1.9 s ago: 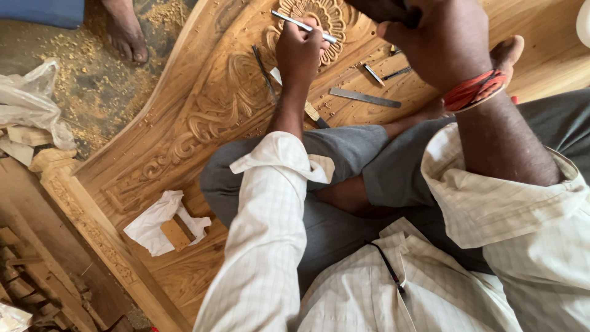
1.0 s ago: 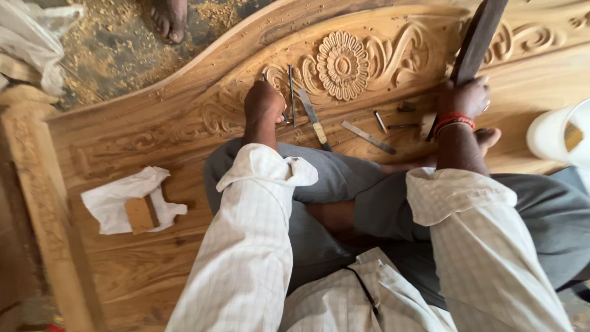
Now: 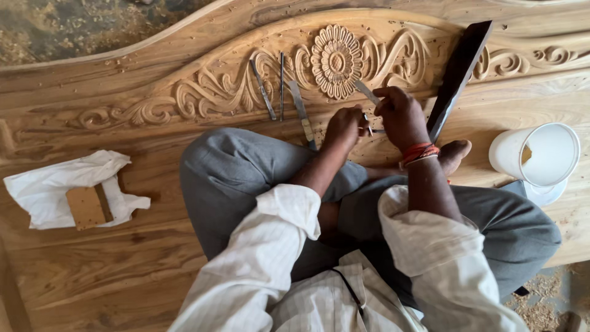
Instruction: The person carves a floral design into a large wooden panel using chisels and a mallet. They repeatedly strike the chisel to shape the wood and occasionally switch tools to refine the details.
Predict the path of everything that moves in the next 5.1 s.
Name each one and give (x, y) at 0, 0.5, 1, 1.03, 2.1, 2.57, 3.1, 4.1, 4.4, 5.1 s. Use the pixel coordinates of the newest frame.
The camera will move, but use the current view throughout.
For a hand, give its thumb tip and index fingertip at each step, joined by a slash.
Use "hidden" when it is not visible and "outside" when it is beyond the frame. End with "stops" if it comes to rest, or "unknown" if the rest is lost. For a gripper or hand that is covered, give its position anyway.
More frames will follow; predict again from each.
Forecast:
flat steel blade: (369, 93) (357, 86) (352, 85) (352, 85) (354, 79) (356, 84) (351, 93) stops
left hand: (356, 109)/(362, 117) (357, 91)/(367, 94) (355, 88)/(364, 91) (354, 86)/(364, 91) (356, 85)/(367, 88) (356, 86)/(366, 93) (345, 101)/(354, 105) (345, 99)/(353, 101) (343, 95)/(347, 99) (345, 95)/(348, 100)
right hand: (376, 105)/(374, 97) (364, 88)/(364, 83) (360, 83)/(360, 79) (361, 83)/(361, 79) (363, 81)/(362, 76) (362, 83)/(362, 80) (355, 103)/(354, 92) (352, 103)/(355, 91) (348, 103)/(351, 94) (349, 101)/(349, 88)

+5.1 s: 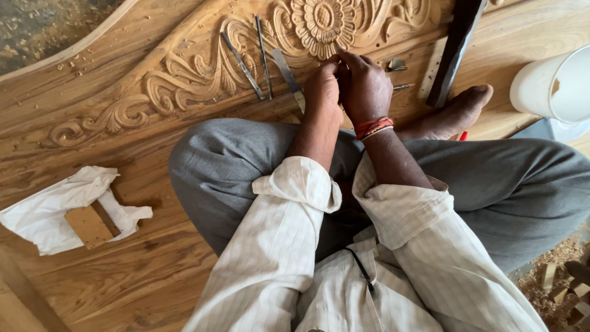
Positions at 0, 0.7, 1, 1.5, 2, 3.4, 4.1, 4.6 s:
flat steel blade: (339, 55) (345, 50) (343, 49) (351, 45) (351, 43) (334, 51) (338, 54) (388, 29)
left hand: (337, 56)/(341, 62) (337, 62)/(341, 55) (318, 61)/(316, 49) (313, 54)/(309, 47) (316, 57)/(312, 46) (257, 38)/(250, 21) (259, 39)/(252, 22) (256, 43)/(250, 27)
right hand: (342, 66)/(340, 50) (348, 59)/(351, 45) (348, 61)/(349, 45) (354, 64)/(357, 48) (356, 58)/(360, 42) (344, 64)/(339, 59) (353, 60)/(352, 61) (398, 55)/(400, 51)

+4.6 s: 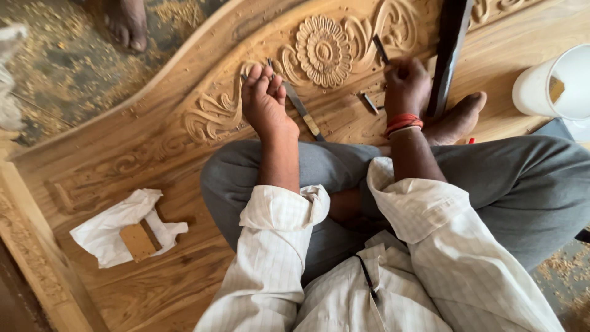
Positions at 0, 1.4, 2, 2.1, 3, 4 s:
dark wooden mallet: (450, 51) (450, 51) (441, 51) (449, 41) (470, 29) (448, 64)
flat steel blade: (383, 53) (368, 108) stops
left hand: (262, 77)/(257, 67) outside (256, 99)/(256, 95) (251, 95)/(250, 96) (271, 72)/(263, 79) (313, 87)/(312, 92)
right hand: (387, 71)/(388, 67) (588, 37)/(566, 30) (439, 76)/(463, 65) (434, 76)/(455, 70) (455, 44)/(455, 51) (434, 79)/(463, 76)

